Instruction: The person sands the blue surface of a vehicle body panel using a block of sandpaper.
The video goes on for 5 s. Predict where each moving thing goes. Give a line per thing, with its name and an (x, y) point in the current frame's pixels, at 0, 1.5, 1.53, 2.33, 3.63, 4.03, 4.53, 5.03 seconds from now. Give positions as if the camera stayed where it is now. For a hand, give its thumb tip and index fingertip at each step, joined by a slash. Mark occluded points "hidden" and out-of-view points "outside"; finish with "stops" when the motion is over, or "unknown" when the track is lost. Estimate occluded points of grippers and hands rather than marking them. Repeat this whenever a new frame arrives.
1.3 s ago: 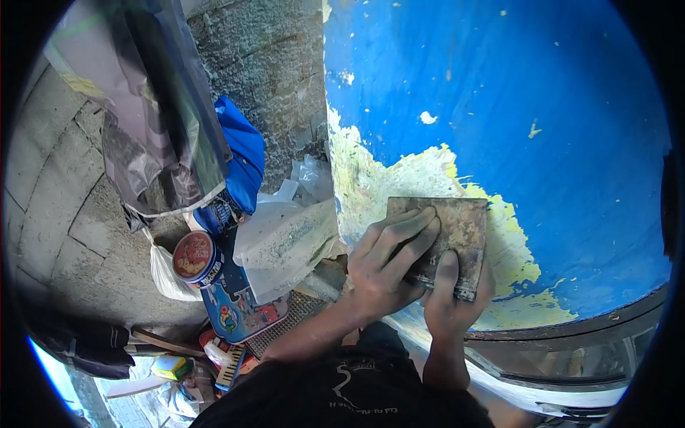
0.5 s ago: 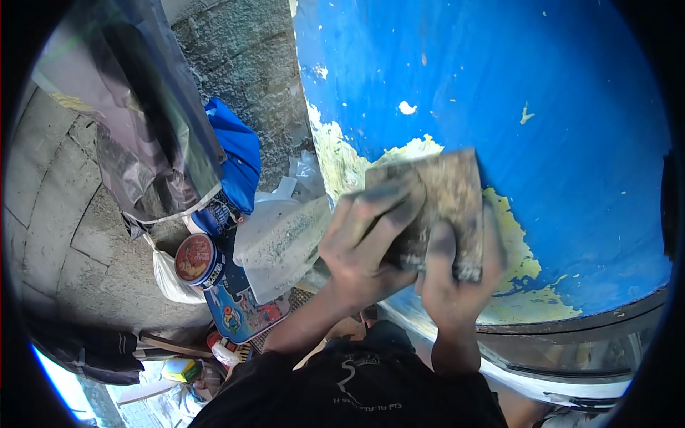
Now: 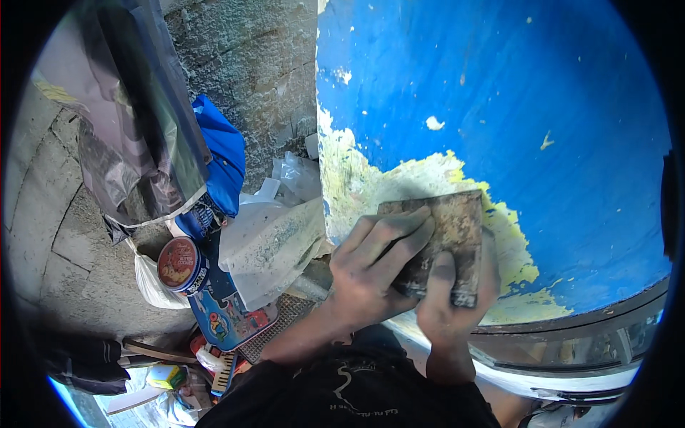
rusty rectangular metal scraper plate: (439, 242) (441, 232) (445, 230) (447, 241) (428, 194) (426, 207) (406, 260) (351, 256)
left hand: (413, 270)/(427, 222) (414, 245)/(430, 199) (415, 243)/(430, 197) (436, 257)/(438, 222) (427, 220)/(417, 191) (416, 213)/(404, 188) (396, 265)/(400, 236) (354, 265)/(351, 249)
right hand: (444, 251)/(448, 222) (464, 231)/(464, 211) (462, 224)/(463, 201) (460, 247)/(462, 228) (443, 206)/(447, 178) (429, 200)/(442, 163) (400, 274)/(412, 244) (413, 298)/(408, 287)

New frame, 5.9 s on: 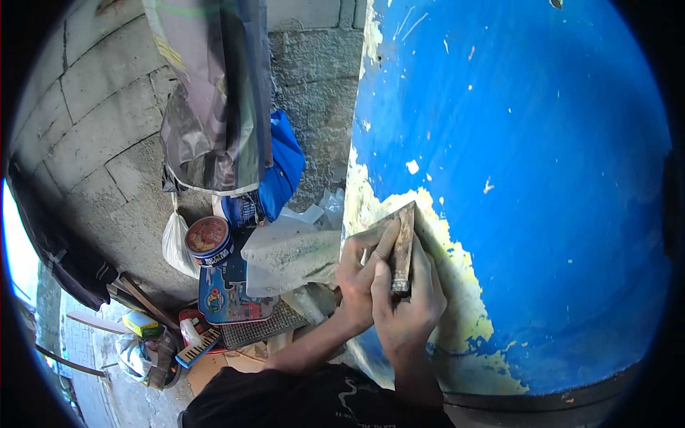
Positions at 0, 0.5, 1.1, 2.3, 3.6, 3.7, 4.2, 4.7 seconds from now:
rusty rectangular metal scraper plate: (394, 244) (397, 234) (392, 222) (397, 257) (396, 248) (401, 240) (399, 248) (396, 243)
left hand: (398, 258)/(392, 218) (395, 249)/(391, 216) (389, 242)/(391, 215) (388, 264)/(394, 233) (389, 260)/(395, 227) (392, 257)/(399, 224) (388, 260)/(397, 230) (389, 259)/(395, 223)
right hand: (386, 258)/(409, 227) (383, 247)/(411, 215) (376, 236)/(408, 202) (387, 256)/(409, 232) (390, 251)/(414, 225) (390, 249)/(413, 222) stops

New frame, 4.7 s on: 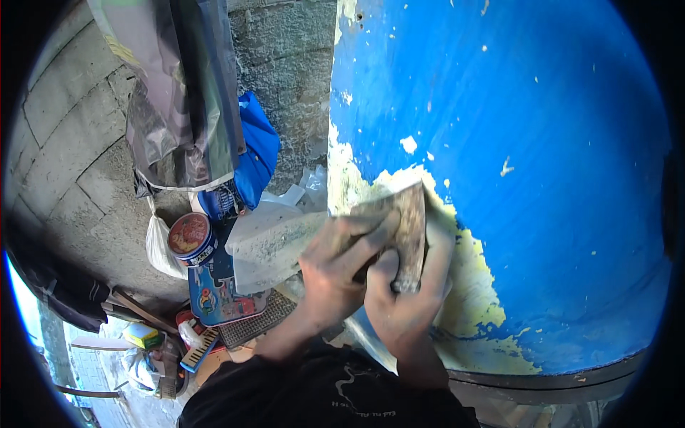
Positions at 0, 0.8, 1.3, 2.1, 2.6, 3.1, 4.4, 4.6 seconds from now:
rusty rectangular metal scraper plate: (398, 231) (390, 234) (381, 217) (389, 236) (387, 216) (379, 223) (391, 209) (386, 234)
left hand: (389, 247)/(394, 208) (374, 238)/(377, 214) (368, 234)/(368, 211) (377, 250)/(379, 220) (383, 240)/(382, 206) (370, 245)/(375, 213) (374, 228)/(378, 199) (378, 248)/(381, 214)
right hand: (395, 236)/(420, 204) (384, 229)/(408, 194) (372, 218)/(394, 196) (373, 241)/(399, 214) (382, 229)/(399, 198) (370, 236)/(393, 209) (379, 220)/(402, 181) (373, 250)/(409, 207)

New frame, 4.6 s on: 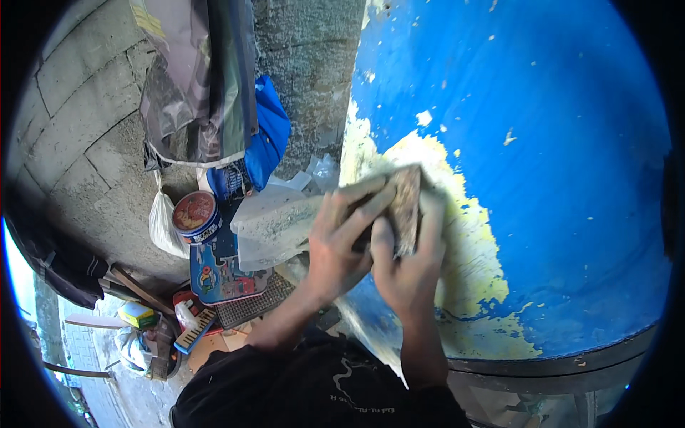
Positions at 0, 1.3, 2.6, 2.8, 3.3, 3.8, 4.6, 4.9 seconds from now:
rusty rectangular metal scraper plate: (395, 208) (387, 201) (401, 191) (392, 191) (402, 169) (406, 183) (394, 200) (391, 192)
left hand: (385, 224)/(391, 189) (387, 211)/(381, 182) (393, 203)/(394, 171) (377, 201)/(380, 171) (391, 187)/(399, 157) (395, 181)/(401, 151) (382, 192)/(391, 165) (384, 200)/(388, 173)
right hand: (382, 221)/(417, 181) (387, 205)/(395, 180) (385, 200)/(393, 173) (377, 201)/(385, 177) (390, 186)/(403, 154) (390, 180)/(405, 145) (375, 196)/(393, 159) (381, 201)/(389, 177)

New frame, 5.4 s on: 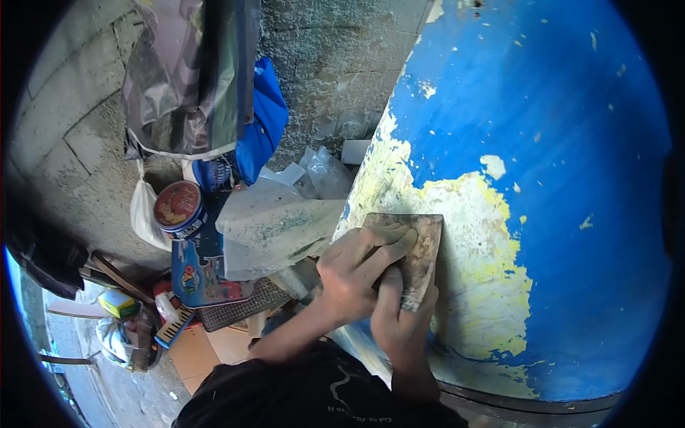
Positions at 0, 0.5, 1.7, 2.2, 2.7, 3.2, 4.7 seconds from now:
rusty rectangular metal scraper plate: (409, 254) (412, 244) (403, 210) (387, 266) (309, 224) (349, 207) (402, 270)
left hand: (395, 249)/(406, 220) (402, 254)/(410, 226) (390, 227)/(401, 202) (382, 277)/(398, 253) (322, 224)/(319, 207) (369, 205)/(378, 186) (365, 287)/(389, 254)
right hand: (388, 256)/(408, 225) (390, 261)/(397, 242) (389, 231)/(408, 194) (363, 292)/(379, 251) (353, 306)/(350, 292) (374, 312)/(373, 293) (406, 284)/(413, 275)

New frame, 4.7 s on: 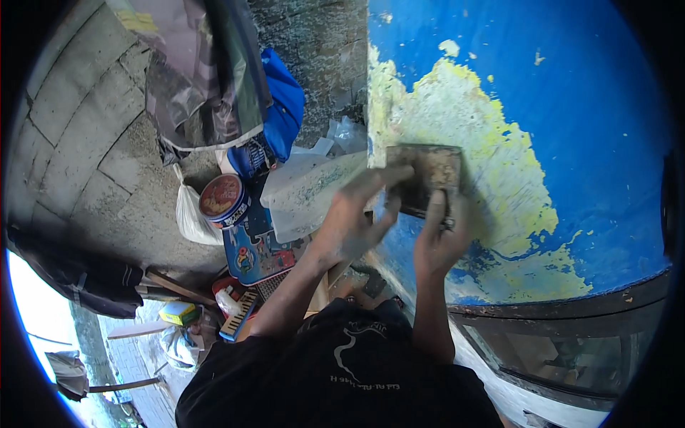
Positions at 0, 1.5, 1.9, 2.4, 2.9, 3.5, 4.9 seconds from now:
rusty rectangular metal scraper plate: (425, 182) (457, 158) (455, 156) (456, 164) (461, 165) (464, 162) (480, 189)
left hand: (396, 205)/(409, 168) (435, 217)/(450, 161) (442, 169)/(436, 122) (437, 181)/(447, 134) (444, 179)/(453, 135) (449, 198)/(457, 156) (475, 219)/(488, 175)
right hand: (432, 194)/(438, 187) (458, 170)/(472, 156) (455, 147)/(459, 135) (462, 150)/(463, 139) (475, 153)/(475, 130) (480, 180)/(489, 156) (490, 195)/(487, 170)

